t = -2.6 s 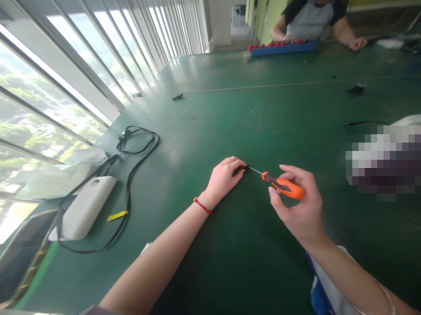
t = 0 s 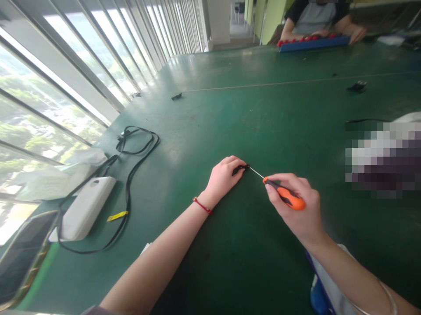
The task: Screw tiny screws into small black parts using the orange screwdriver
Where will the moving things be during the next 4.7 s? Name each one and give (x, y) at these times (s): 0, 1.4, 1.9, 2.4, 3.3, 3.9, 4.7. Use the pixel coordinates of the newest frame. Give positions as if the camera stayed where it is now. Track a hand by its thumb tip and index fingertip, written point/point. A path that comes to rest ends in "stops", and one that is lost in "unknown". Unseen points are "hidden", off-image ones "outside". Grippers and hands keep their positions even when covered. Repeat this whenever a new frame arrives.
orange and black screwdriver: (282, 191) (291, 186) (288, 185) (289, 188) (282, 195) (283, 189) (285, 194)
right hand: (267, 188)/(271, 175) (274, 186)/(278, 181) (273, 186)/(276, 181) (271, 187)/(282, 169) (264, 191)/(268, 184) (271, 190)/(282, 173) (271, 191)/(282, 174)

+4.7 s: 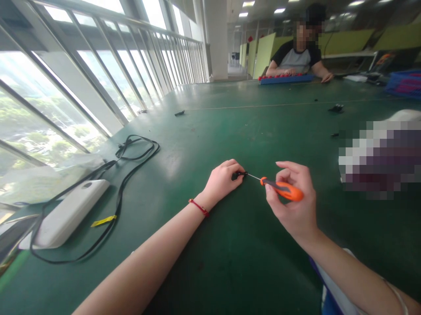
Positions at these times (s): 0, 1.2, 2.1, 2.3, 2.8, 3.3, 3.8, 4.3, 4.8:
orange and black screwdriver: (280, 187) (279, 191) (280, 187) (281, 189) (281, 190) (281, 185) (282, 179) (281, 189) (281, 188)
right hand: (266, 186)/(275, 167) (266, 183)/(271, 170) (268, 183)/(271, 175) (267, 185)/(276, 165) (266, 182)/(268, 179) (267, 182)/(271, 174) (268, 184)/(280, 162) (267, 182)/(274, 168) (267, 181)/(271, 174)

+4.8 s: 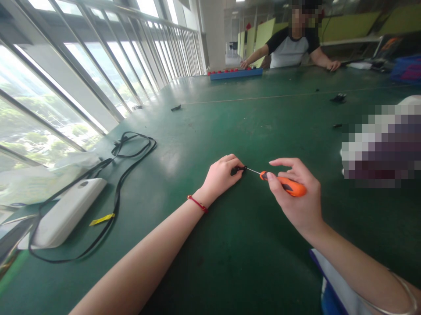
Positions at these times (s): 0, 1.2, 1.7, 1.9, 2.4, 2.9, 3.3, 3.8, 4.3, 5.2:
orange and black screwdriver: (281, 182) (281, 179) (280, 172) (281, 182) (280, 176) (280, 173) (277, 174) (278, 185) (277, 188) (281, 182)
right hand: (267, 176)/(271, 168) (269, 176)/(272, 167) (271, 177)/(277, 159) (268, 175)/(269, 172) (271, 175)/(275, 161) (269, 179)/(281, 154) (268, 181)/(277, 157) (264, 180)/(274, 159) (262, 183)/(266, 172) (268, 176)/(270, 169)

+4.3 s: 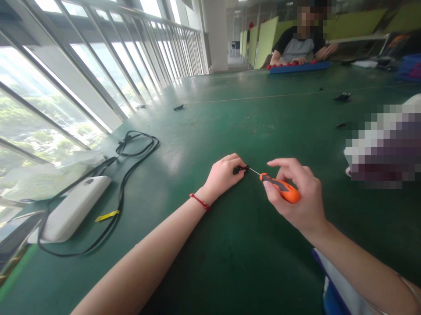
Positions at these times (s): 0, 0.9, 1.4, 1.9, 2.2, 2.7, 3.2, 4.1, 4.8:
orange and black screwdriver: (279, 186) (283, 181) (282, 173) (284, 183) (283, 183) (286, 168) (287, 164) (278, 163) (277, 164)
small black plastic part: (241, 169) (241, 169) (241, 168) (241, 169) (241, 168) (237, 164) (239, 169) hidden (153, 156)
left hand: (242, 171)/(246, 171) (241, 171)/(246, 171) (241, 171)/(245, 171) (241, 170)/(246, 170) (242, 170)/(246, 170) (242, 166)/(244, 165) (243, 172)/(245, 172) (149, 145)/(143, 143) (149, 153)/(144, 151)
right hand: (265, 182)/(269, 170) (270, 175)/(273, 168) (269, 178)/(278, 158) (267, 176)/(271, 167) (271, 177)/(271, 169) (280, 159)/(275, 165) (280, 157)/(277, 162) (269, 161)/(269, 163) (268, 162)/(268, 163)

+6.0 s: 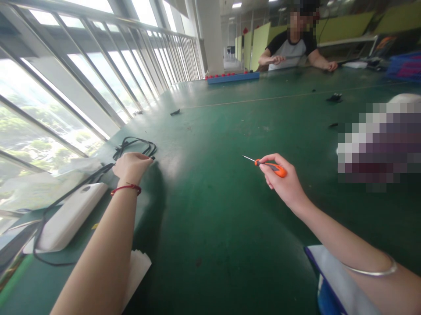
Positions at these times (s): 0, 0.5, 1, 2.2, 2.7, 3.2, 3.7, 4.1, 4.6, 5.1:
orange and black screwdriver: (269, 166) (272, 166) (286, 175) (277, 169) (277, 181) (279, 182) (276, 170) (276, 169) (277, 183) (278, 182)
small black plastic part: (153, 158) (236, 172) stops
left hand: (156, 161)/(149, 159) (237, 173)/(240, 173) stops
right hand: (260, 165)/(260, 165) (262, 164)/(263, 165) (273, 169)/(275, 174) (265, 175)/(276, 159) (262, 178)/(270, 162) (263, 175)/(267, 168) (265, 177)/(273, 161) (264, 176)/(272, 161) (263, 175)/(269, 163) (263, 174)/(265, 171)

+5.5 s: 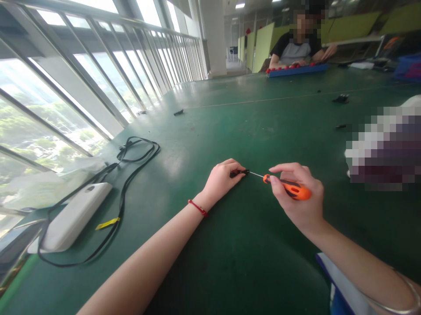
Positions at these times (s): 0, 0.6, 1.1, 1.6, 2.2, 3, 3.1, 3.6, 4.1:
orange and black screwdriver: (285, 186) (285, 186) (285, 186) (283, 175) (286, 184) (282, 173) (285, 187) (283, 183) (284, 181)
right hand: (270, 178)/(272, 173) (271, 179)/(276, 168) (271, 178)/(272, 174) (273, 178)/(279, 164) (271, 177)/(274, 170) (269, 180)/(276, 164) (269, 179)/(274, 168) stops

